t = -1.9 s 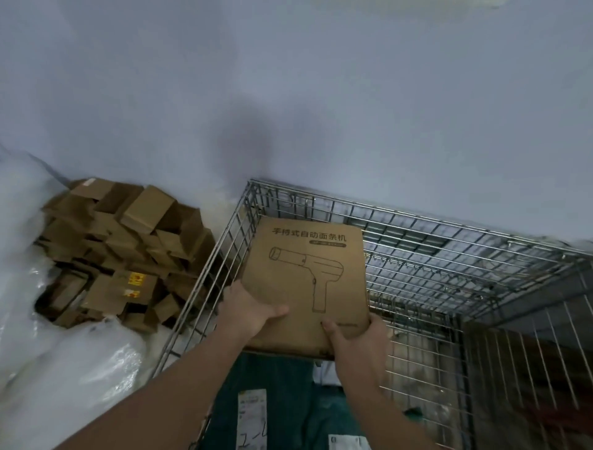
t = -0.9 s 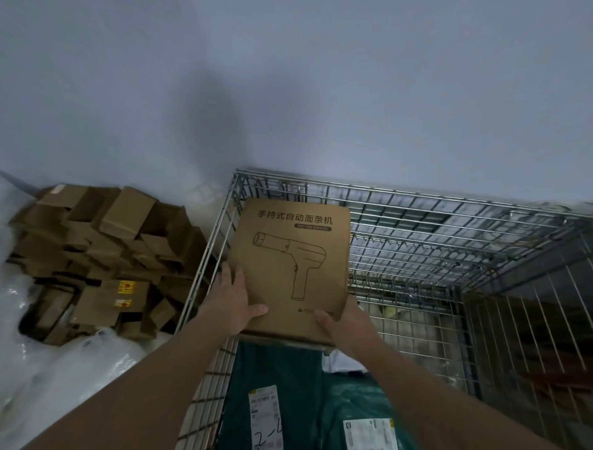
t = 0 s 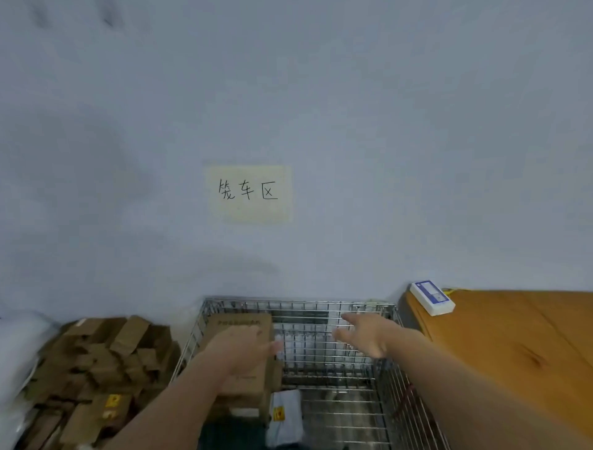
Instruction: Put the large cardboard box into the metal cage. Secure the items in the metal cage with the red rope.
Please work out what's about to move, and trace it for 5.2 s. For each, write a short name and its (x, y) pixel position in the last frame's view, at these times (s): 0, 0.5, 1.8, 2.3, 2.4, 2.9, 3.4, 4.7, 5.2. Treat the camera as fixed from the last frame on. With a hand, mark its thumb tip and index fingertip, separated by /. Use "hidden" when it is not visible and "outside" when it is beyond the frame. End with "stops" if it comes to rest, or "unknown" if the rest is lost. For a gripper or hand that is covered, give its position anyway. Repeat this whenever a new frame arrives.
red rope: (404, 401) (404, 401) (404, 401) (411, 396) (412, 394) (411, 381) (412, 318) (359, 321) (335, 326)
left hand: (280, 341)/(261, 336) (370, 325)/(337, 313) (410, 358)/(396, 349) (415, 391)/(409, 378) (416, 386)/(413, 380) (421, 361)/(420, 367) (412, 318)/(406, 325) (324, 268)/(329, 264) (311, 269)/(318, 253)
right hand: (331, 327)/(343, 311) (420, 317)/(423, 299) (428, 370)/(432, 363) (420, 371)/(413, 356) (421, 371)/(413, 355) (421, 375)/(413, 353) (428, 315)/(424, 315) (370, 355)/(361, 353) (323, 333)/(315, 337)

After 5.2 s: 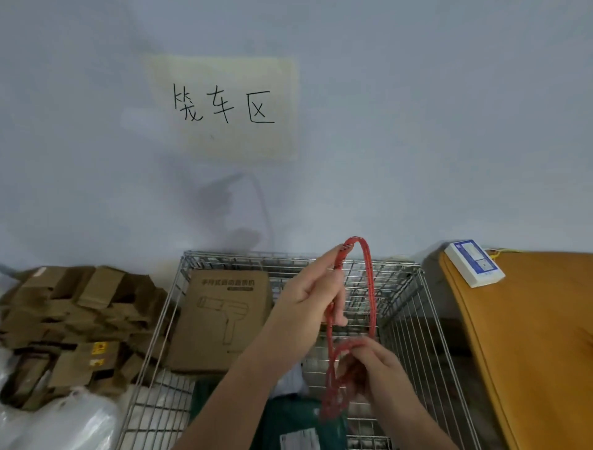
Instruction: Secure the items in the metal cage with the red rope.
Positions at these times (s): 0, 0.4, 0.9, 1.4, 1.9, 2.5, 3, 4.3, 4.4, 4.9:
red rope: (357, 320) (313, 294) (304, 311) (327, 326) (324, 317) (317, 318) (302, 325) (266, 330) (267, 332) (258, 323)
left hand: (340, 272)/(354, 242) (294, 292)/(306, 268) (279, 294)/(287, 281) (315, 331)/(318, 338) (315, 298)/(323, 308) (310, 296)/(320, 303) (308, 312)/(314, 325) (277, 300)/(278, 309) (278, 298)/(281, 309) (265, 292)/(269, 301)
right hand: (346, 348)/(335, 357) (335, 288)/(319, 283) (324, 284)/(312, 288) (353, 297)/(342, 296) (328, 332)/(327, 320) (321, 341)/(321, 345) (291, 276)/(284, 292) (267, 271)/(266, 273) (265, 272)/(264, 274) (261, 266)/(257, 267)

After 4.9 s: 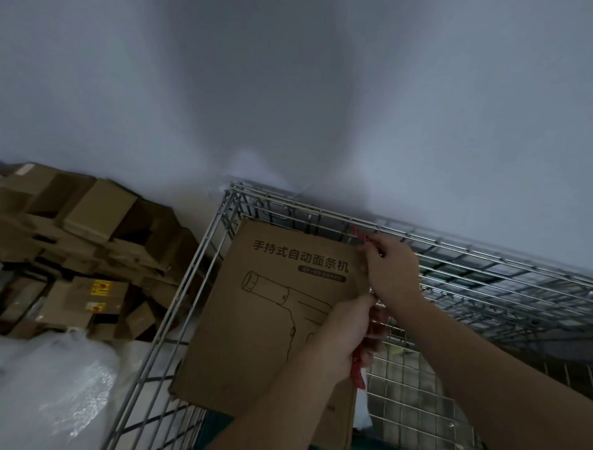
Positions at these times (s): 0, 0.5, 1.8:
red rope: (359, 362) (373, 307) (342, 318)
left hand: (378, 300)/(387, 322) (371, 297)/(376, 318) (332, 218)/(342, 233)
right hand: (369, 242)/(358, 242) (354, 250)/(345, 242) (360, 248)/(355, 236)

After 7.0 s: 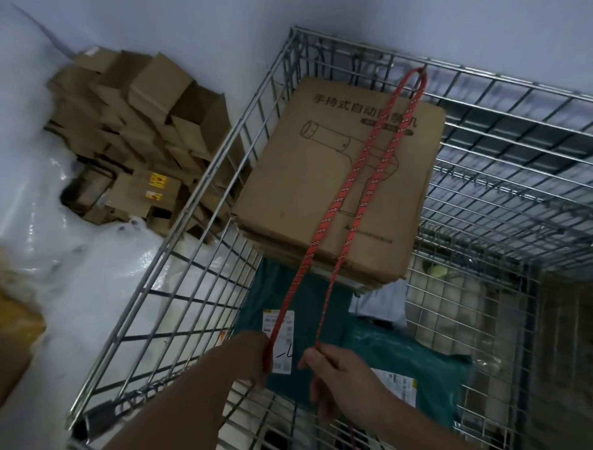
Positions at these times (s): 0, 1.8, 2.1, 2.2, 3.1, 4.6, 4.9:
red rope: (361, 190) (365, 202) (364, 203) (363, 203) (361, 198) (414, 214) (414, 215)
left hand: (261, 382)/(265, 361) (247, 381)/(261, 362) (245, 376)/(257, 358) (248, 379)/(257, 360) (294, 374)/(272, 366) (430, 367)/(436, 360) (431, 394)/(429, 394)
right hand: (304, 348)/(296, 369) (310, 333)/(300, 346) (313, 334)/(304, 350) (314, 334)/(304, 350) (323, 350)/(323, 361) outside/(448, 439) (427, 449)/(423, 442)

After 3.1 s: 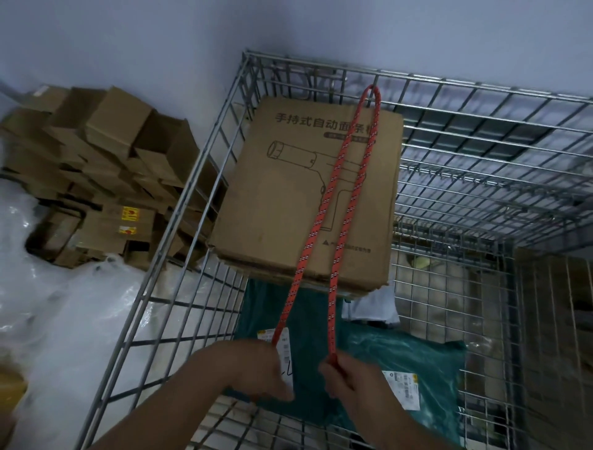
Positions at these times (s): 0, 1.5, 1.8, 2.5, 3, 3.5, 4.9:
red rope: (335, 209) (389, 215) (390, 216) (386, 223) (388, 241) stops
left hand: (295, 397)/(272, 391) (426, 363)/(430, 355) (431, 389)/(429, 389) (423, 426)/(414, 420) outside/(413, 439) (413, 449)/(401, 430) (412, 419)/(395, 426)
right hand: (321, 367)/(321, 379) (459, 445)/(453, 429) (436, 443)/(431, 436) unknown

